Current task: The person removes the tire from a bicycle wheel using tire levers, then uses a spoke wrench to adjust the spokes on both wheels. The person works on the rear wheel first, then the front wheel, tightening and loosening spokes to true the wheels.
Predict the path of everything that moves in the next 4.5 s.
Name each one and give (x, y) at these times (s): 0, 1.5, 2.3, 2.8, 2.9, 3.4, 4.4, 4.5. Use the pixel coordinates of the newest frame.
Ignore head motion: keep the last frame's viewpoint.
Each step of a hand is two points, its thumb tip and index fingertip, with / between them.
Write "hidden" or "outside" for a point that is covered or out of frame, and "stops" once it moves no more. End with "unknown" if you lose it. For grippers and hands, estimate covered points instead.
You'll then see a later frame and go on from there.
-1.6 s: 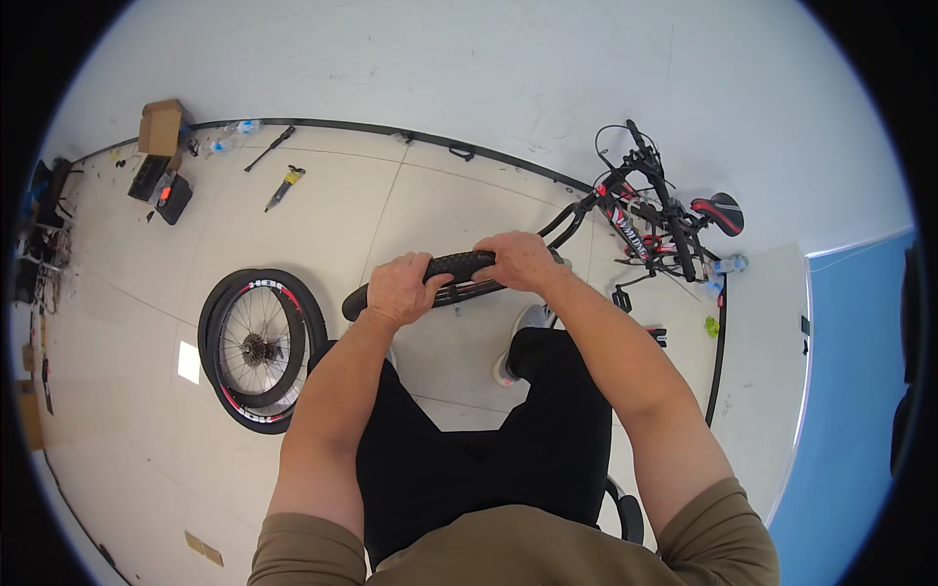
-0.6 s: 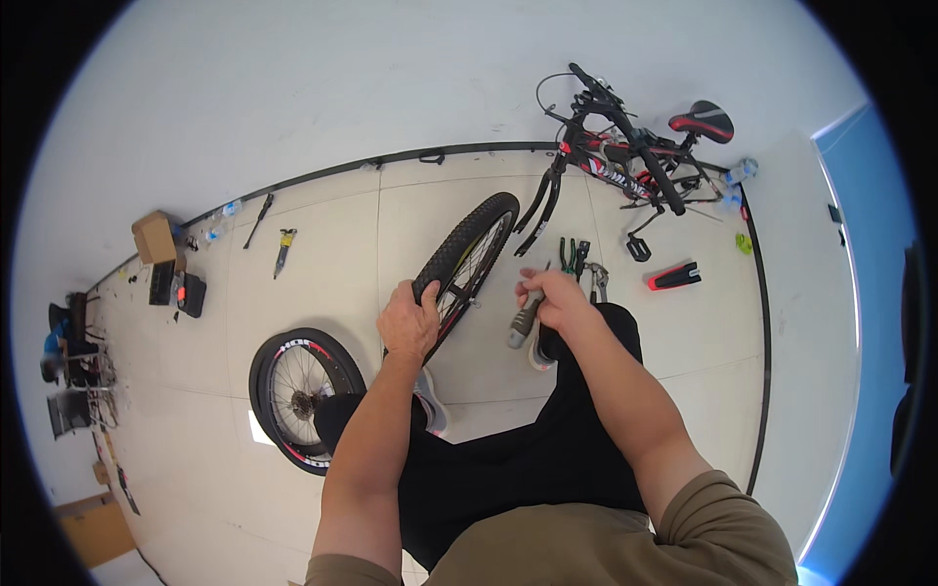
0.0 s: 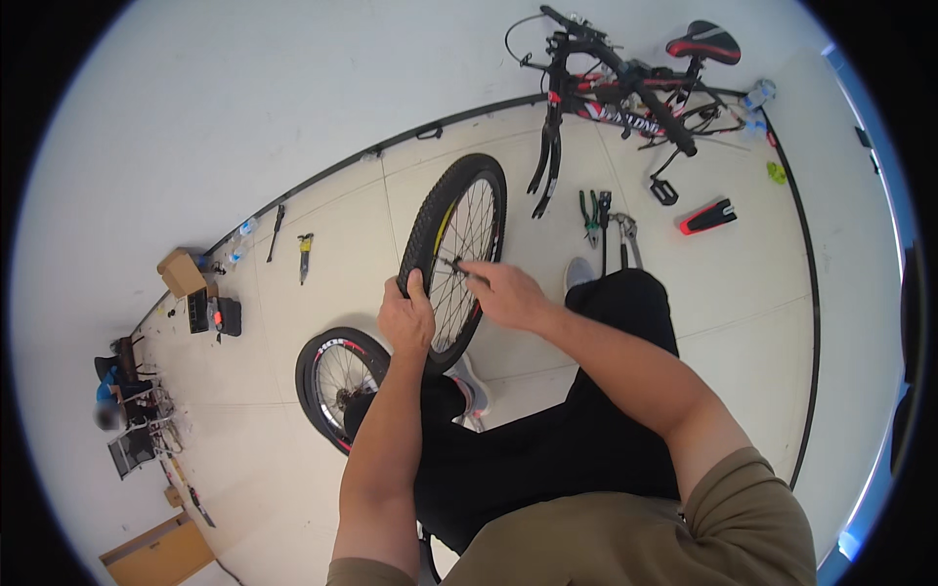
gray-handled screwdriver: (481, 278) (485, 270) (491, 262) (506, 256) (502, 257) (476, 264) (457, 275) (458, 275)
left hand: (413, 273)/(406, 286) (429, 260)/(421, 283) (418, 259)/(411, 282) (435, 257)/(427, 281) (432, 258)/(424, 281) (427, 261)/(420, 285) (432, 245)/(412, 249) (430, 244)/(412, 250)
right hand: (471, 284)/(465, 269) (490, 265)/(475, 259) (472, 271)/(468, 260) (487, 270)/(485, 266) (480, 269)/(478, 268) (459, 270)/(459, 271) (440, 277)/(437, 280) (440, 277)/(437, 280)

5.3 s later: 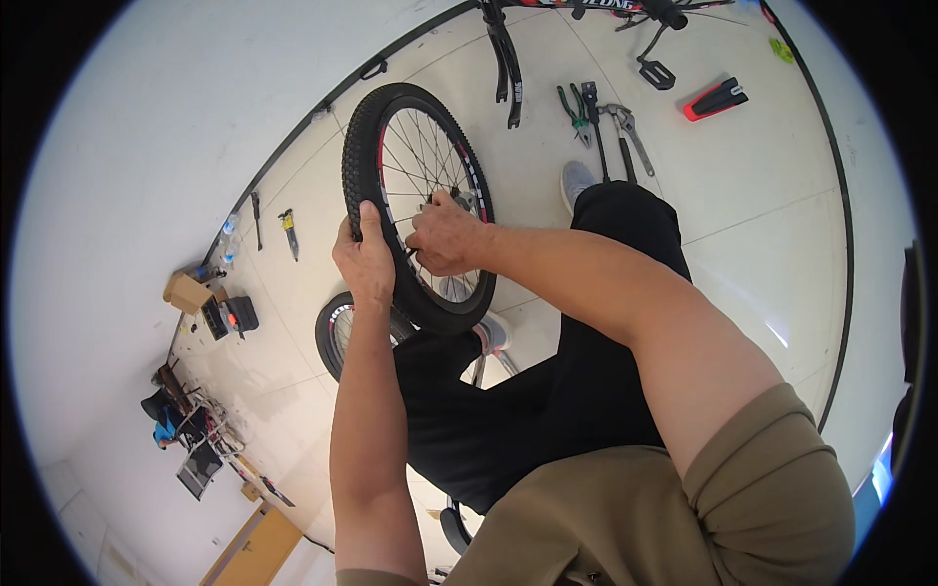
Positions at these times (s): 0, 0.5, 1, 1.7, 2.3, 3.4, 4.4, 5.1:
front bicycle wheel with black knobby tire: (422, 209) (423, 210) (423, 213) (428, 228) (427, 233) (436, 244) (437, 253) (442, 256)
gray-handled screwdriver: (435, 237) (443, 258) (429, 227) (431, 248) (428, 265) (423, 242) (423, 253) (424, 250)
left hand: (366, 199)/(375, 215) (367, 205)/(372, 215) (367, 224)/(381, 229) (381, 269)/(382, 266) (345, 204)/(345, 219) (356, 243)/(361, 250) (354, 258)/(366, 265) (371, 269)/(379, 277)
right hand: (423, 254)/(424, 249) (429, 270)/(435, 265) (404, 235)/(412, 236) (417, 260)/(419, 255) (409, 272)/(416, 263) (417, 248)/(423, 246) (407, 260)/(413, 262) (418, 255)/(421, 252)

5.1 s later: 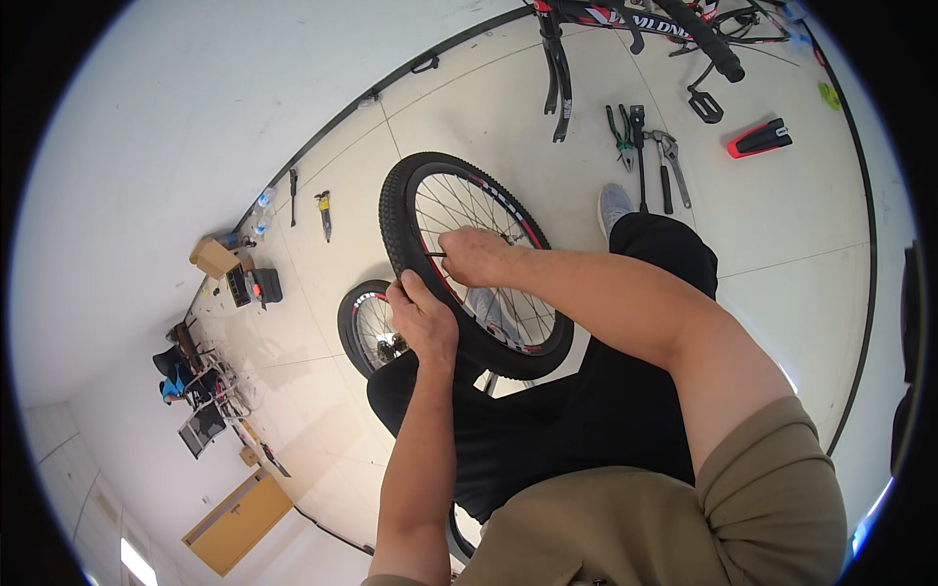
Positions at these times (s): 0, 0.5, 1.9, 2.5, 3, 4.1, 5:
front bicycle wheel with black knobby tire: (476, 265) (475, 267) (468, 267) (468, 255) (463, 239) (465, 212) (466, 218)
gray-handled screwdriver: (459, 255) (457, 259) (457, 264) (456, 235) (447, 174) (433, 204) (441, 204)
left hand: (406, 270)/(412, 276) (398, 280)/(407, 285) (385, 228)/(393, 231) (447, 289)/(403, 284) (420, 244)/(389, 254) (420, 223)/(387, 219) (423, 231)/(395, 231)
right hand: (453, 260)/(456, 257) (461, 276)/(452, 268) (461, 278)/(453, 267) (467, 246)/(463, 235) (448, 189)/(460, 184) (438, 228)/(442, 228) (452, 230)/(455, 222)

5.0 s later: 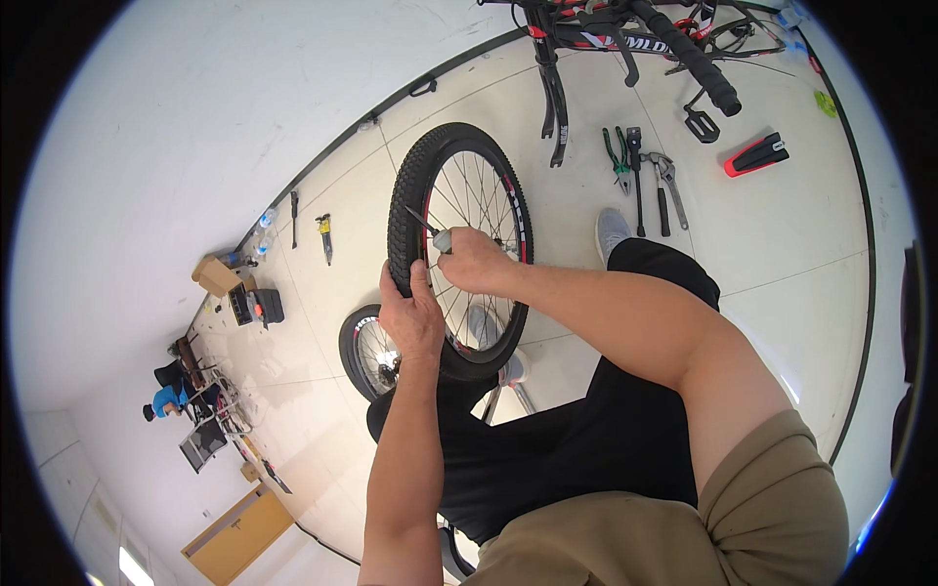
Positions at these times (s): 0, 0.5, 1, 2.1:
gray-handled screwdriver: (437, 234) (437, 224) (452, 256) hidden
left hand: (419, 263)/(392, 261) (416, 256)/(411, 260) (406, 248)/(408, 254) (424, 251)/(418, 251)
right hand: (448, 261)/(452, 252) (460, 252)/(463, 243) (476, 262)/(481, 257) (475, 261)/(484, 265)

